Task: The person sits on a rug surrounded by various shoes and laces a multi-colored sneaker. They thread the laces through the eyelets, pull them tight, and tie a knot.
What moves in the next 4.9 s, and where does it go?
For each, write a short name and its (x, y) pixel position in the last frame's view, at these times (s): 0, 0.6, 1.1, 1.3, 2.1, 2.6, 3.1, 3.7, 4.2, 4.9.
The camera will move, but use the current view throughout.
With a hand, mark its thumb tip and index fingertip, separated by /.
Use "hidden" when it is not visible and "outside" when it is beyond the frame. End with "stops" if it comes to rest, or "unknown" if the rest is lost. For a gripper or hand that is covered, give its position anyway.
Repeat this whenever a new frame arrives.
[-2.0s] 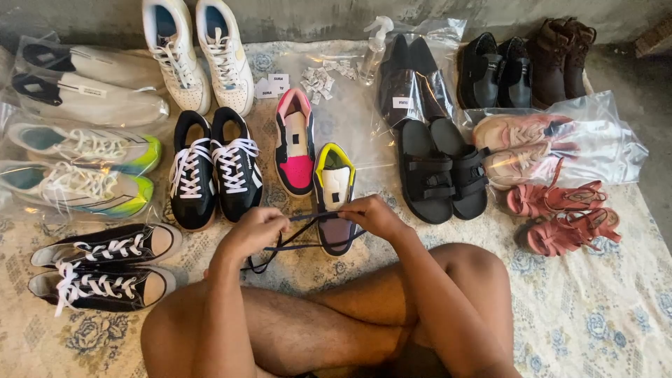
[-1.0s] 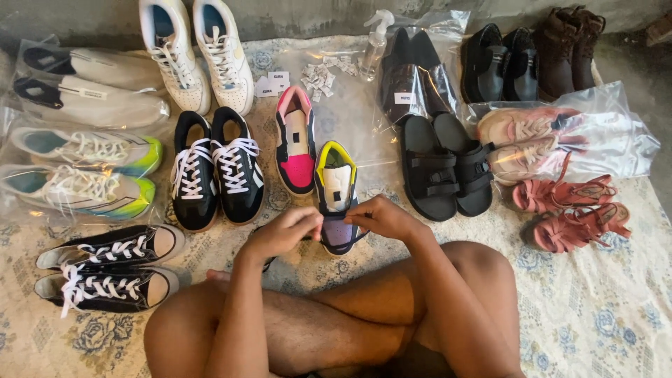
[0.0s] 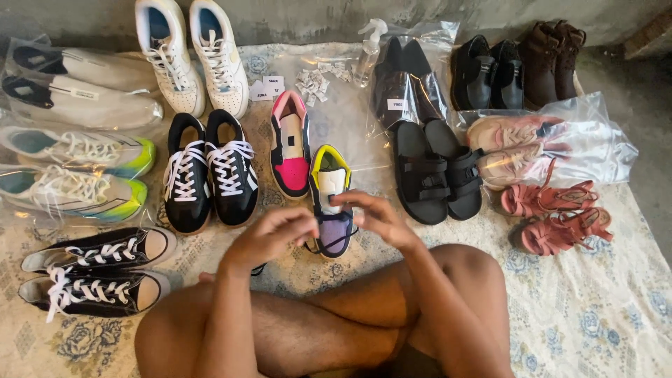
black shoelace: (330, 219) (329, 223) (312, 215) (313, 217) (306, 224) (323, 229) (323, 219) (322, 217) (328, 213) (328, 215)
left hand: (306, 221)/(313, 235) (319, 221)/(315, 241) (264, 208)/(262, 225) (262, 208)/(261, 226) (286, 214)/(286, 227) (316, 229)/(316, 236) (309, 224)/(317, 208) (308, 210)/(313, 205) (309, 206)/(311, 203) (296, 210)/(299, 212)
right hand: (353, 220)/(333, 199) (344, 220)/(344, 231) (397, 218)/(395, 224) (400, 223)/(394, 226) (380, 232)/(364, 220) (334, 229)/(329, 232) (337, 220)/(334, 225) (335, 225)/(331, 230) (371, 224)/(367, 231) (400, 249)/(398, 254)

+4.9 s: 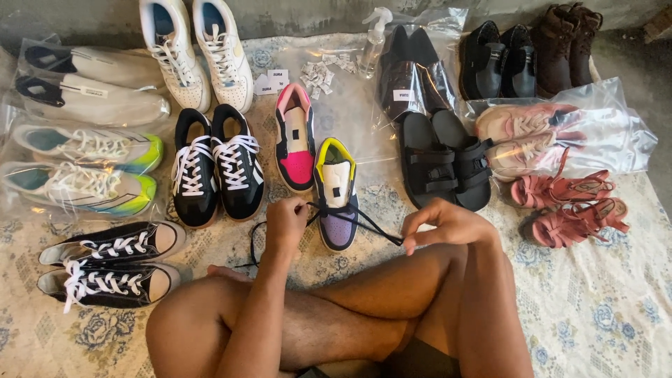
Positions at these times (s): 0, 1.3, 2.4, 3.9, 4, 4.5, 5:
black shoelace: (334, 210) (324, 206) (322, 208) (321, 199) (318, 200) (305, 203) (308, 212)
purple-toed sneaker with yellow collar: (336, 193) (344, 190) stops
left hand: (303, 205)/(307, 207) (319, 201)/(317, 201) (325, 202)/(320, 203) (250, 172)/(258, 178) (245, 174)/(246, 177) (217, 196)/(230, 191) (268, 189)/(260, 183)
right hand: (407, 244)/(405, 249) (345, 206)/(333, 198) (335, 203)/(333, 199) (358, 202)/(366, 202) stops

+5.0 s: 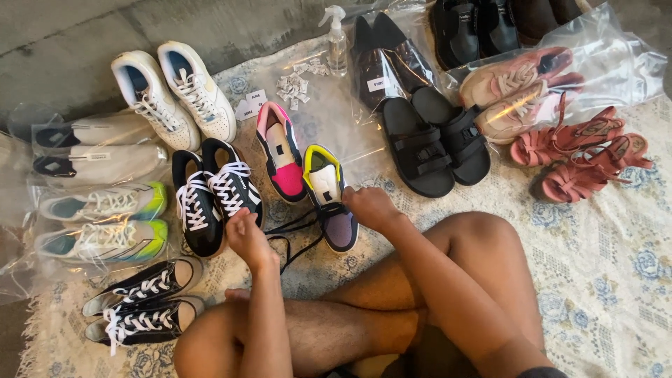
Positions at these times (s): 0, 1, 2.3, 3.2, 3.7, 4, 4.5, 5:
black shoelace: (299, 224) (321, 218) (336, 205) (319, 214) (331, 207) (339, 206) (324, 210) (326, 212)
left hand: (255, 211)/(248, 207) (325, 210)/(315, 214) (314, 208)/(310, 207) (324, 207)/(315, 210) (320, 209)/(313, 210) (321, 210)/(313, 210) (314, 213)/(315, 210) (321, 210)/(310, 208)
right hand: (348, 203)/(354, 198) (335, 211)/(337, 207) (389, 190)/(391, 190) (332, 208)/(336, 208) (353, 199)/(360, 194) (385, 194)/(393, 192) (338, 205)/(339, 200) (338, 207)/(345, 207)

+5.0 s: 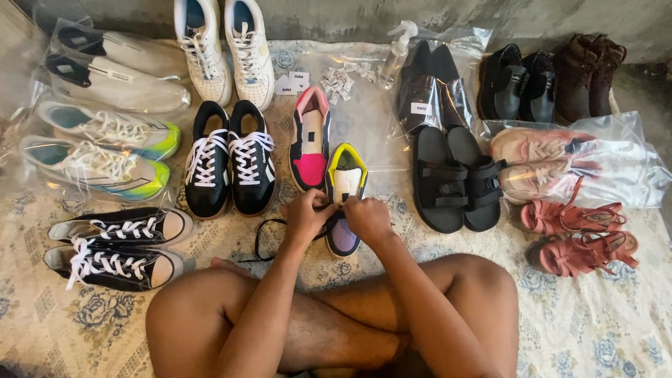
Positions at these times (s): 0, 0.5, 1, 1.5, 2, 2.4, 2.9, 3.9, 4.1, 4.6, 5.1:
left hand: (338, 205)/(326, 200) (336, 205)/(326, 199) (335, 207)/(325, 198) (325, 210)/(321, 201) (326, 204)/(321, 193) (322, 203)/(318, 190) (335, 193)/(321, 192) (338, 203)/(325, 198) stops
right hand: (349, 208)/(356, 209) (374, 204)/(379, 205) (400, 208)/(400, 208) (357, 209)/(358, 203) (352, 210)/(355, 207) (351, 209)/(355, 208) (351, 210)/(355, 209) (368, 211)/(370, 203) (348, 212)/(356, 211) (351, 212)/(352, 214) (358, 213)/(363, 213)

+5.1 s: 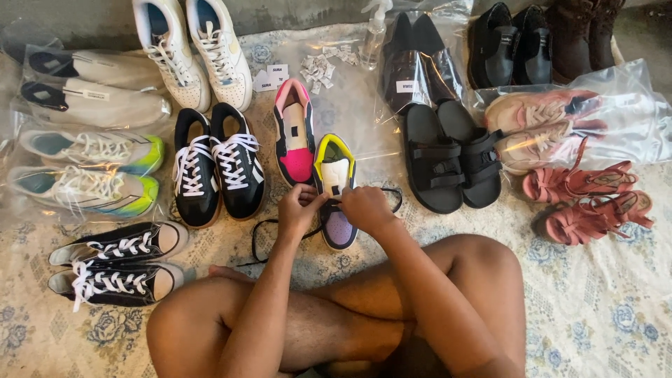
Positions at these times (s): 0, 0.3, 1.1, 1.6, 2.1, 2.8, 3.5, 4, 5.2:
black shoelace: (332, 204) (332, 204) (336, 202) (333, 197) (331, 189) (315, 191) (288, 206) (287, 208) (290, 198)
left hand: (326, 197)/(315, 193) (324, 195)/(315, 193) (326, 196)/(315, 192) (344, 204)/(350, 184) (311, 181)/(317, 187) (285, 186)/(282, 167) (253, 179)/(259, 170) (267, 187)/(244, 168) (298, 222)/(305, 216)
right hand: (350, 203)/(355, 202) (354, 205)/(358, 204) (358, 201)/(362, 203) (351, 199)/(351, 203) (367, 187)/(366, 198) (359, 186)/(356, 198) (316, 229)/(312, 234) (299, 224)/(298, 233) (311, 243)/(309, 239)

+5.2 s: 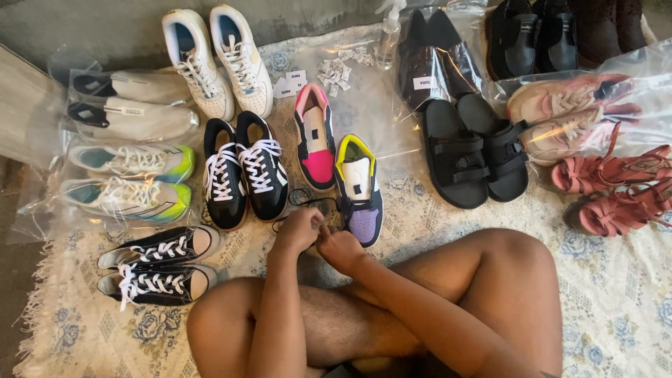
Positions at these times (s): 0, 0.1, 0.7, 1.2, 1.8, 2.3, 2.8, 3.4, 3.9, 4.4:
black shoelace: (307, 204) (306, 205) (300, 211) (309, 207) (319, 205) (325, 206) (353, 206) (362, 207) (371, 206) (360, 213)
purple-toed sneaker with yellow collar: (358, 190) (358, 190) (358, 190) (358, 190) (357, 189) (358, 192) (353, 194) (356, 196) (355, 201) (346, 196)
left hand: (315, 226)/(322, 221) (310, 234)/(320, 224) (309, 244)/(315, 227) (338, 234)/(337, 235) (395, 235)/(392, 247) (419, 239)/(414, 244) (334, 220)/(336, 206) (349, 211)/(347, 215) (346, 212)/(343, 217) (353, 231)/(362, 207)
right hand: (329, 247)/(327, 243) (332, 246)/(324, 238) (332, 251)/(325, 242) (336, 209)/(351, 216) (360, 211)/(365, 216) (375, 199)/(373, 202) (377, 198)/(370, 199) (387, 198)/(383, 198) (416, 191)/(412, 198) (374, 213)/(376, 220)

